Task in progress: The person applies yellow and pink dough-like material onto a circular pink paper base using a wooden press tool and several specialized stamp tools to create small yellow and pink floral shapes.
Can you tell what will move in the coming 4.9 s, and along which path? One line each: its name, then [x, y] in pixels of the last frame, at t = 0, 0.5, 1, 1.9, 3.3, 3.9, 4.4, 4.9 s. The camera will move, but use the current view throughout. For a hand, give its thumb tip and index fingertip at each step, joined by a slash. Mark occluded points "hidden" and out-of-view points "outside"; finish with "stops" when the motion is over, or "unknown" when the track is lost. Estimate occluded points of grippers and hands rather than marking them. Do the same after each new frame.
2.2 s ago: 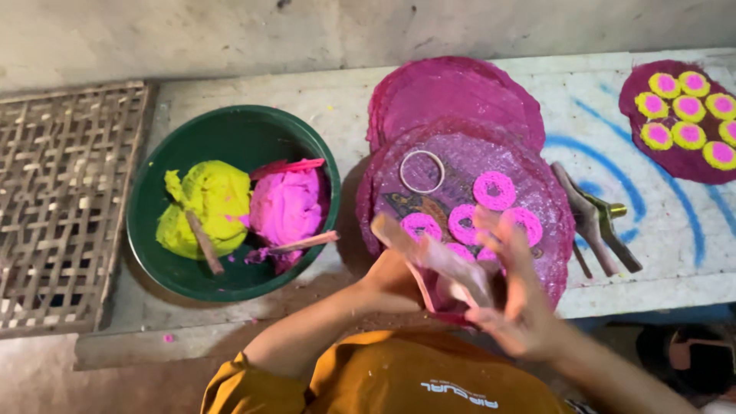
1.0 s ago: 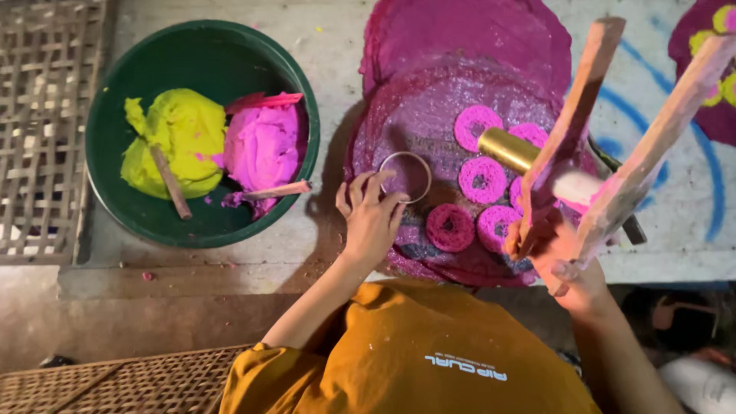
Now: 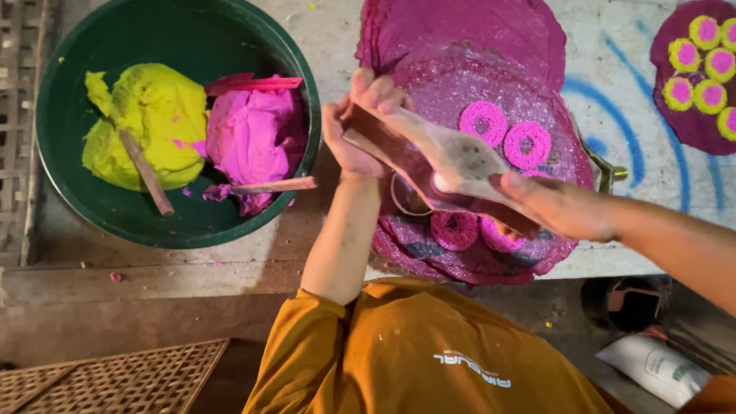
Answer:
wooden press with pink dough stains: [449, 170] [454, 157] [434, 161] [616, 182] [458, 119] [449, 105] [472, 96] [596, 97]
thin white ring mold: [414, 193] [414, 193] [414, 193] [438, 188] [444, 137] [444, 137] [444, 137] [450, 140]
left hand: [342, 102]/[359, 92] [360, 95]/[375, 88] [342, 89]/[359, 91] [446, 219]/[428, 151] [371, 43]/[397, 60] [374, 22]/[394, 46] [389, 30]/[429, 34] [457, 172]/[438, 100]
right hand: [512, 177]/[492, 208] [504, 173]/[520, 218] [486, 179]/[499, 226] [677, 246]/[588, 232] [505, 123]/[520, 171] [494, 121]/[483, 140] [525, 118]/[518, 136] [645, 171]/[585, 147]

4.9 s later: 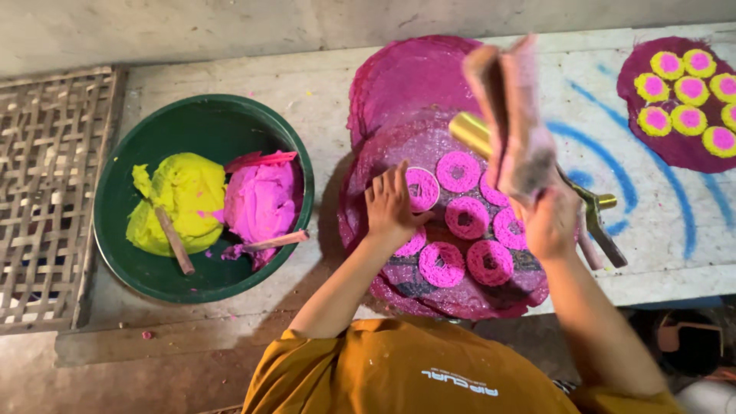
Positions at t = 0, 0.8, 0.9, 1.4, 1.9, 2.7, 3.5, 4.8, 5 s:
wooden press with pink dough stains: [515, 138] [493, 93] [466, 91] stops
wooden press with yellow dough stains: [592, 213] [592, 213] [592, 213] [592, 213] [485, 172] [416, 203] [422, 160] [455, 140] [449, 136]
thin white ring mold: [417, 190] [341, 271] [332, 284] [312, 283] stops
left hand: [431, 216]/[401, 158] [363, 292]/[315, 246] [353, 303]/[307, 259] [329, 282]/[300, 252] [343, 166]/[377, 127] [321, 144]/[345, 162] [342, 98]/[362, 119] [409, 66]/[410, 92] [443, 185]/[451, 152]
right hand: [559, 192]/[522, 179] [509, 108]/[521, 101] [516, 115]/[521, 105] [572, 250]/[586, 237] [543, 217]/[513, 230] [442, 212]/[448, 226] [451, 173]/[453, 179] [481, 159]/[482, 145] [500, 188]/[491, 162]

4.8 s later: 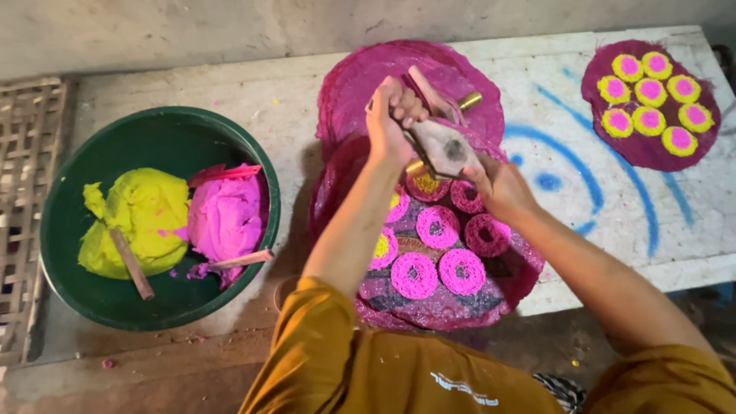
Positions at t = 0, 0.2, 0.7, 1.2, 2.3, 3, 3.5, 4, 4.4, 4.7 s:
wooden press with yellow dough stains: [439, 147] [454, 163] outside hidden outside outside outside outside outside outside
wooden spatula with yellow dough stains: [131, 262] [131, 262] [131, 262] [131, 262] [142, 185] [129, 247] [77, 270] [21, 300] [41, 302] outside
left hand: [391, 74]/[392, 100] [429, 195]/[436, 161] [402, 370]/[422, 350] outside/[163, 395] [130, 239]/[127, 235] [96, 234]/[91, 228] [83, 300]/[50, 259] [74, 290]/[52, 253] [89, 296]/[51, 250] [25, 298]/outside
right hand: [465, 166]/[466, 151] [486, 195]/[476, 169] outside/[436, 368] outside/[292, 386] [185, 191]/[175, 181] [158, 256]/[143, 242] [95, 264]/[80, 253] [74, 304]/[49, 289] [54, 324]/[33, 304] [35, 294]/[13, 266]

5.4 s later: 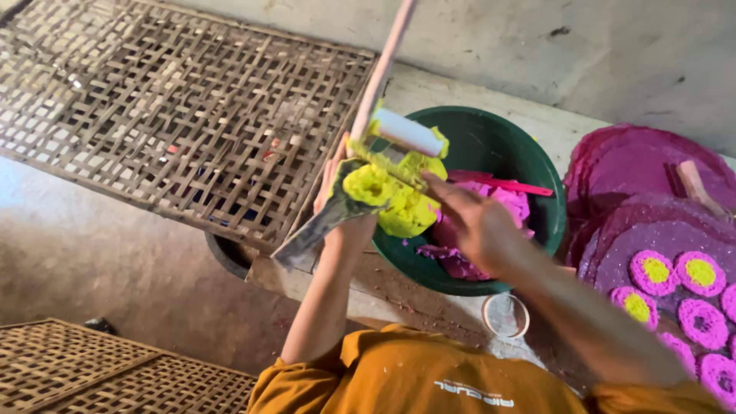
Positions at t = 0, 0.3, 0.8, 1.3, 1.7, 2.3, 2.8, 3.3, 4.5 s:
wooden press with yellow dough stains: [362, 161] [353, 152] [320, 137] [517, 256] [599, 374] outside outside outside [734, 325]
round pink mesh mat with pink dough rings: [679, 305] [679, 305] [679, 305] [679, 305] [679, 305] [679, 305] [642, 321] [673, 317] [673, 317]
wooden spatula with yellow dough stains: [397, 170] [427, 212] [421, 216] [413, 189] stops
left hand: [380, 174]/[365, 153] [370, 184]/[356, 148] [340, 163]/[335, 149] [468, 300]/[487, 261] [568, 378]/[578, 356] [661, 347]/[668, 290] [560, 296]/[542, 256] [678, 233]/[732, 230] [670, 242]/[684, 239]
right hand: [450, 220]/[422, 173] [453, 235]/[436, 208] [440, 238]/[427, 220] [620, 246]/[565, 169] outside/[712, 413] outside outside outside/[717, 392] outside

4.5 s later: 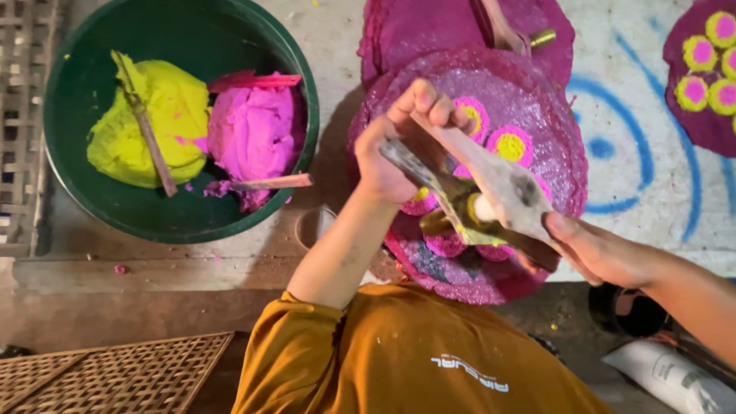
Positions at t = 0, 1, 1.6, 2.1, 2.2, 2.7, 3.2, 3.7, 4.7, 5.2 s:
wooden press with yellow dough stains: [489, 195] [525, 178] [502, 160] [541, 210] [531, 208] [576, 202] [574, 191] [652, 169] [659, 236] [659, 236]
round pink mesh mat with pink dough rings: [483, 184] [483, 184] [483, 184] [483, 184] [483, 184] [483, 184] [483, 184] [483, 184] [489, 199] [491, 192]
left hand: [392, 128]/[415, 115] [453, 89]/[476, 89] [445, 69]/[460, 83] [476, 121]/[494, 131] [476, 122]/[488, 134] [542, 99]/[544, 117] [522, 95]/[534, 120] [470, 120]/[495, 122] [405, 197]/[406, 177] [425, 188]/[427, 164]
right hand: [553, 219]/[529, 258] [592, 212]/[561, 244] [544, 194]/[531, 221] [579, 244]/[570, 277] [575, 242]/[564, 274] [618, 227]/[588, 265] [614, 215]/[595, 226] [681, 248]/[623, 243] [592, 179]/[603, 165] [563, 151]/[576, 144]

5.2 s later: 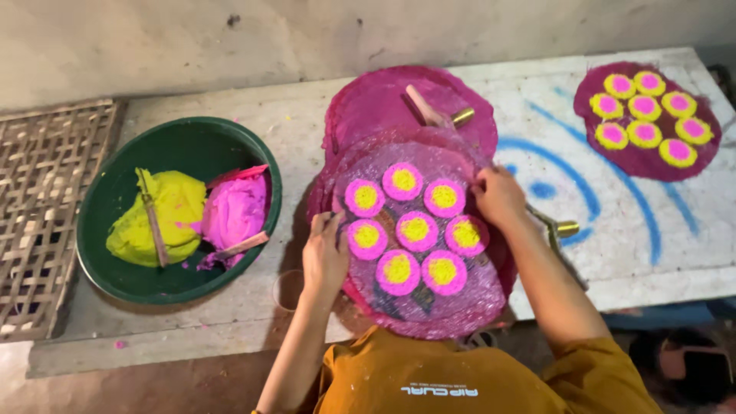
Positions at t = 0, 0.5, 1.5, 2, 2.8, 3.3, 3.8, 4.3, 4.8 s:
wooden press with yellow dough stains: [554, 236] [554, 236] [554, 236] [529, 243] [426, 207] outside outside outside outside
thin white ring mold: [293, 290] [293, 290] [287, 301] [284, 307] [356, 248] stops
round pink mesh mat with pink dough rings: [416, 232] [545, 192] [650, 197] [650, 197] [650, 197] [650, 197] hidden hidden hidden
wooden spatula with yellow dough stains: [152, 220] [152, 220] [152, 220] [152, 220] [152, 220] [152, 220] [152, 220] [160, 211] [169, 202]
left hand: [343, 233]/[340, 213] [501, 163]/[505, 135] [473, 214]/[472, 193] [299, 324]/[285, 309] [351, 276]/[339, 243] outside/[430, 383] [269, 400]/[279, 376] [117, 318]/[119, 311] [97, 279]/[61, 273]
right hand: [470, 189]/[478, 182] [651, 154]/[656, 152] [542, 259]/[564, 224] [524, 287]/[559, 251] [485, 231]/[474, 256] [492, 401]/[454, 337] [374, 410]/[392, 367] [114, 222]/[105, 208] [167, 201]/[167, 194]

